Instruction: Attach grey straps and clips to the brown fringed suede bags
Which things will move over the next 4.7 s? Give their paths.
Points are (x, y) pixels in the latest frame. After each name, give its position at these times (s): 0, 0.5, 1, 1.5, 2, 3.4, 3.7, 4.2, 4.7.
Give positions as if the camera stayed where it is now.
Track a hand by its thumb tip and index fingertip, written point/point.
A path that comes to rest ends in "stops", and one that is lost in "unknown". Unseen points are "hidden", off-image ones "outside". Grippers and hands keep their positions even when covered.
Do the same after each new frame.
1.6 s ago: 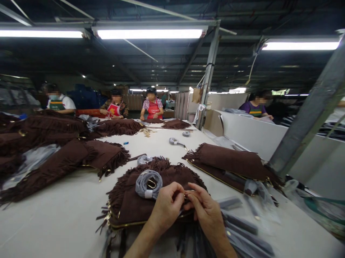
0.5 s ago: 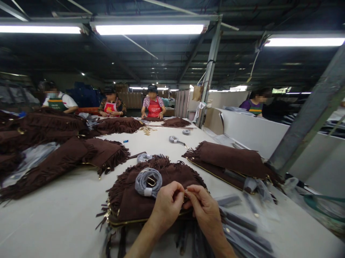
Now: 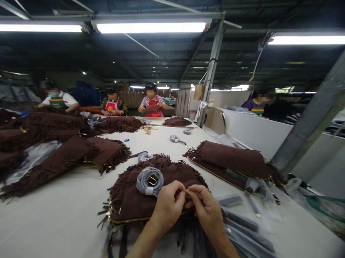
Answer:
brown fringed suede bag: (157, 192) (157, 193) (158, 192) (161, 193) (151, 198) (148, 193) (148, 194) (150, 191) (132, 207)
coiled grey strap with gold clip: (150, 181) (150, 181) (150, 182) (150, 183) (148, 183) (210, 208) (167, 219) hidden hidden
left hand: (182, 192)/(185, 198) (182, 193)/(185, 198) (181, 194)/(185, 198) (182, 193)/(186, 199) (139, 221)/(142, 216) (144, 198)/(143, 203) (150, 173)/(148, 181) (151, 199)/(154, 195) (95, 244)/(103, 248)
right hand: (189, 191)/(187, 191) (189, 191)/(187, 191) (188, 192)/(187, 192) (191, 195)/(183, 197) (161, 221)/(160, 214) (221, 210)/(213, 213) (174, 203)/(177, 219) unknown

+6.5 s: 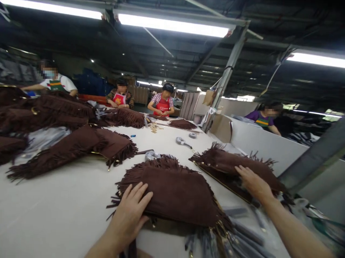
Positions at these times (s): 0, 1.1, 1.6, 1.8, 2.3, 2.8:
brown fringed suede bag: (170, 193) (175, 206) (133, 189) stops
left hand: (139, 214)/(154, 196) (164, 224)/(163, 211) (51, 214)/(56, 209) (15, 221)/(23, 216) (21, 215)/(29, 216) (28, 214)/(36, 216)

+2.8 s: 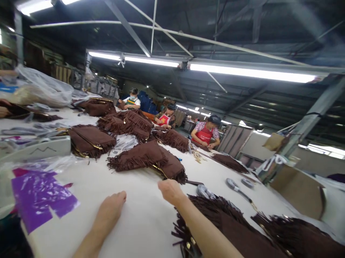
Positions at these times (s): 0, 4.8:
left hand: (123, 199)/(125, 203) outside
right hand: (161, 188)/(161, 192) outside

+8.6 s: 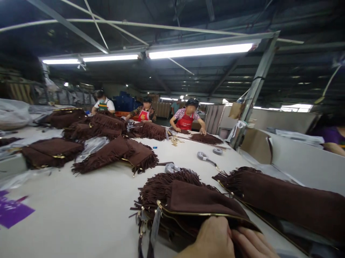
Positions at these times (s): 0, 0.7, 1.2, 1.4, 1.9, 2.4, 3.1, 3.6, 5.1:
brown fringed suede bag: (199, 206) (196, 199) (196, 199) (196, 199) (196, 199) (193, 201) (195, 203) stops
coiled grey strap with gold clip: (171, 168) (163, 168) (136, 174) (144, 176) (208, 248) (205, 257) (204, 247) (205, 249) outside
left hand: (228, 239)/(234, 237) (155, 172)/(159, 175) (151, 176)/(152, 177) (151, 162)/(151, 167) (222, 212)/(222, 221) (225, 227)/(231, 217) (246, 228)/(250, 242) (263, 257)/outside (248, 238)/(246, 243)

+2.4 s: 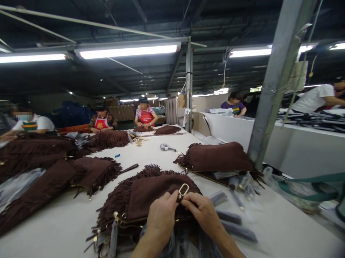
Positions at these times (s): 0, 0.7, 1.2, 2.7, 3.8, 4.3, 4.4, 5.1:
brown fringed suede bag: (154, 195) (153, 197) (155, 197) (156, 197) (158, 198) (164, 200) (165, 198) (163, 194)
coiled grey strap with gold clip: (157, 242) (150, 235) (152, 236) (163, 247) (158, 247) hidden hidden hidden
left hand: (175, 204)/(180, 192) (183, 197)/(187, 206) (196, 211)/(198, 221) (188, 203)/(188, 207) (185, 206)/(188, 213) (155, 223)/(160, 210) (148, 222)/(151, 215) (150, 194)/(151, 200)
right hand: (183, 199)/(185, 209) (192, 202)/(189, 200) (201, 198)/(196, 194) (192, 202)/(192, 209) (191, 205)/(191, 214) unknown

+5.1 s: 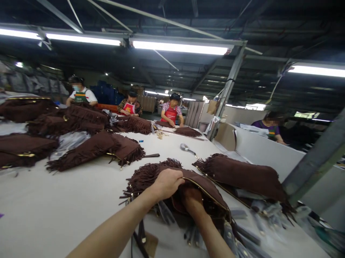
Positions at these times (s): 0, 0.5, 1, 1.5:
left hand: (184, 183)/(183, 188) (146, 204)/(148, 208) (157, 207)/(149, 213) (155, 187)/(151, 197)
right hand: (184, 190)/(178, 190) (163, 234)/(161, 223) (161, 216)/(160, 220) (220, 222)/(220, 207)

